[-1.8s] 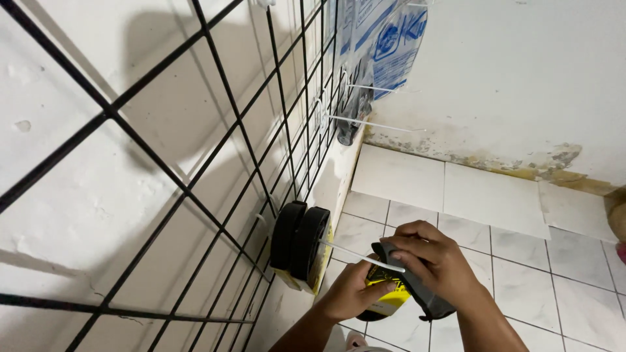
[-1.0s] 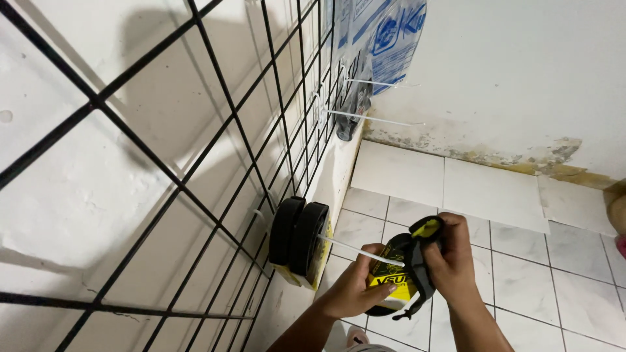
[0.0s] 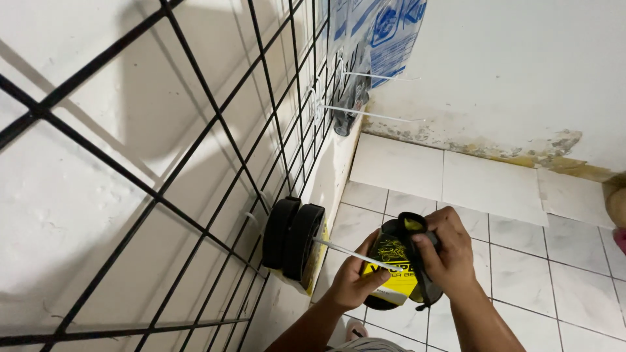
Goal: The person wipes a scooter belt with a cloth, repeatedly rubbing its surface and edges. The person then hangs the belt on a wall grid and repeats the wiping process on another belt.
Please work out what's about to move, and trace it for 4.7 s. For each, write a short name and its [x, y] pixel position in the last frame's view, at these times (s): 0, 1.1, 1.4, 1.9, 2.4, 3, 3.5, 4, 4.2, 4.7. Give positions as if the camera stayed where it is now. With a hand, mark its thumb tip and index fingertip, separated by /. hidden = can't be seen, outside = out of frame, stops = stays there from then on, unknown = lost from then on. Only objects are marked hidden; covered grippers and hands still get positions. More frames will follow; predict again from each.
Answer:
scooter belt in yellow and black sleeve: [393, 265] [418, 170] [414, 162] [399, 167] [404, 165] [409, 166] [404, 178] [403, 180] [404, 162] [405, 170]
grey and yellow cloth: [421, 259] [416, 214] [422, 213] [405, 199] [400, 199] [400, 198] [413, 178] [409, 179] [391, 198] [402, 185]
left hand: [387, 277]/[382, 232] [409, 200]/[396, 160] [401, 192]/[389, 158] [388, 207]/[383, 178] [393, 211]/[389, 183] [390, 210]/[387, 186] [394, 213]/[390, 181] [393, 213]/[388, 179] [384, 209]/[378, 181] [392, 208]/[386, 176]
right hand: [416, 237]/[422, 233] [439, 186]/[430, 191] [454, 178]/[456, 173] [387, 195]/[382, 183] [394, 197]/[390, 174] [381, 211]/[384, 171] [396, 182]/[407, 143] [402, 172]/[406, 137] [376, 218]/[376, 180] [396, 189]/[392, 158]

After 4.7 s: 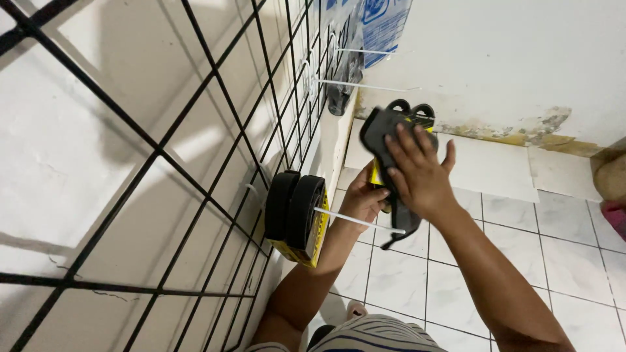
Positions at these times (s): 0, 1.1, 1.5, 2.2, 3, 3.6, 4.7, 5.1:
scooter belt in yellow and black sleeve: [399, 152] [400, 152] [406, 152] [405, 158] [408, 153] [412, 175] [413, 177] [425, 178]
grey and yellow cloth: [396, 164] [413, 184] [413, 192] [418, 184] [380, 177] [411, 169] [423, 178] [432, 184]
left hand: [388, 190]/[381, 159] [396, 198]/[387, 165] [395, 200]/[385, 164] [398, 205]/[389, 169] [394, 200]/[389, 172] [401, 215]/[401, 201] [403, 220]/[404, 178] [405, 228]/[411, 185]
right hand: [391, 169]/[386, 138] [419, 140]/[439, 111] [413, 169]/[431, 145] [427, 151]/[430, 137] [375, 204]/[367, 171] [407, 195]/[390, 182] [432, 139]/[420, 119] [478, 118]/[457, 134]

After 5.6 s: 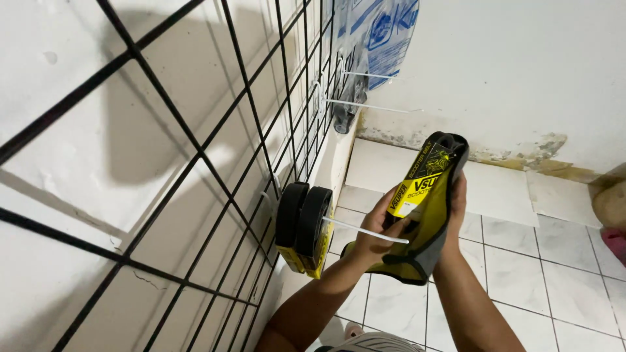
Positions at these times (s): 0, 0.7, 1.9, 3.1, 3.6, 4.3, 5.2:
scooter belt in yellow and black sleeve: [424, 182] [410, 165] [415, 172] [421, 172] [421, 168] [414, 157] [410, 161]
grey and yellow cloth: [425, 225] [400, 235] [430, 202] [431, 202] [423, 209] [397, 225] [403, 202]
left hand: [411, 222]/[403, 186] [387, 197]/[377, 168] [404, 216]/[389, 183] [410, 217]/[401, 183] [403, 215]/[392, 180] [392, 206]/[375, 175] [397, 212]/[382, 181]
right hand: [452, 184]/[447, 166] [413, 189]/[420, 176] [427, 165]/[466, 133] [436, 160]/[451, 157] [414, 191]/[443, 162] [393, 196]/[410, 180] [395, 176]/[429, 148]

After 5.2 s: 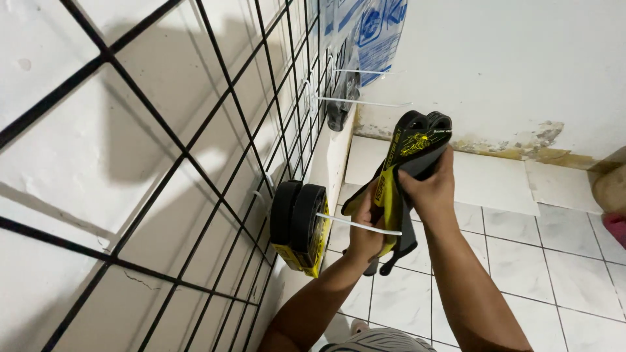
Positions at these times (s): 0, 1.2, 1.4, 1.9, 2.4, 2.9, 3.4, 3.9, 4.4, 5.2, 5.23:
scooter belt in yellow and black sleeve: [408, 159] [404, 159] [410, 159] [417, 159] [377, 182] [372, 171] [386, 178] [391, 187] [384, 189] stops
grey and yellow cloth: [401, 200] [401, 222] [407, 220] [405, 227] [385, 219] [373, 220] [384, 225] [385, 227] [383, 225] [384, 212] [382, 214]
left hand: [395, 210]/[380, 179] [386, 202]/[368, 171] [386, 203]/[368, 174] [394, 202]/[374, 174] [367, 202]/[370, 164] [356, 182]/[367, 160] [368, 190]/[380, 168] [369, 202]/[386, 195] [365, 199]/[387, 196] [358, 198]/[378, 192] [356, 197]/[375, 195]
right hand: [393, 175]/[426, 146] [399, 204]/[408, 191] [405, 204]/[415, 192] [401, 205]/[416, 193] [382, 229]/[376, 219] [361, 243]/[361, 206] [371, 221]/[379, 184] [372, 221]/[378, 181] [379, 215]/[392, 178] [372, 230]/[380, 192] [368, 237]/[373, 200]

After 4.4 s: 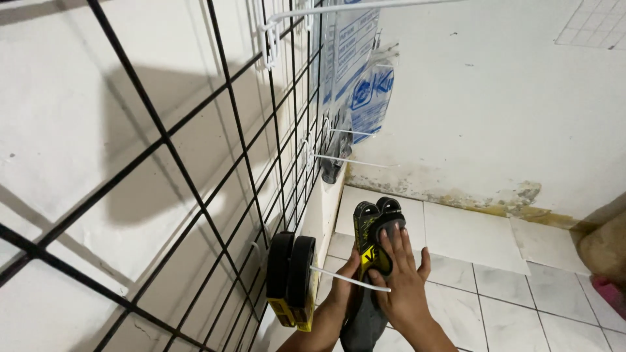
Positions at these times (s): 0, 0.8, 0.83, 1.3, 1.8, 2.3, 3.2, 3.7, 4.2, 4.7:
scooter belt in yellow and black sleeve: [376, 244] [379, 248] [379, 247] [379, 242] [375, 250] [388, 252] [378, 254] [376, 256] [391, 254] [401, 265]
grey and yellow cloth: [376, 282] [377, 268] [375, 270] [376, 302] [378, 315] [380, 292] [376, 285] [381, 307] [390, 315] [404, 305]
left hand: [358, 254]/[379, 251] [351, 252]/[371, 246] [349, 251]/[367, 249] [348, 245]/[371, 246] [345, 249]/[381, 238] [357, 258]/[377, 263] [355, 269]/[370, 261] [373, 282]/[372, 251] [375, 272]/[359, 235] [385, 273]/[375, 243]
right hand: [371, 271]/[383, 234] [366, 286]/[372, 247] [362, 294]/[366, 255] [380, 313]/[385, 275] [384, 325]/[394, 283] [356, 312]/[371, 267] [362, 275]/[377, 235] [384, 254]/[400, 221] [405, 290]/[418, 259] [423, 271]/[439, 241]

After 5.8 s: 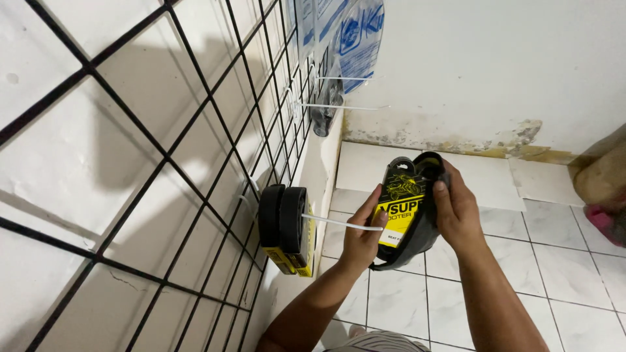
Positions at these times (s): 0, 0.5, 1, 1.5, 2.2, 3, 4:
scooter belt in yellow and black sleeve: [404, 207] [407, 214] [400, 227] [396, 179] [374, 188] stops
grey and yellow cloth: [423, 220] [418, 234] [437, 242] [401, 230] [391, 253] [379, 247] [394, 238]
left hand: [387, 216]/[380, 187] [391, 218]/[389, 190] [387, 219]/[394, 196] [400, 218]/[378, 182] [378, 200]/[342, 172] [372, 200]/[348, 171] [375, 208]/[343, 175]
right hand: [438, 182]/[433, 157] [458, 187]/[448, 162] [432, 193]/[415, 174] [435, 182]/[440, 179] [424, 200]/[430, 199] [372, 236]/[394, 205] [402, 219]/[401, 178]

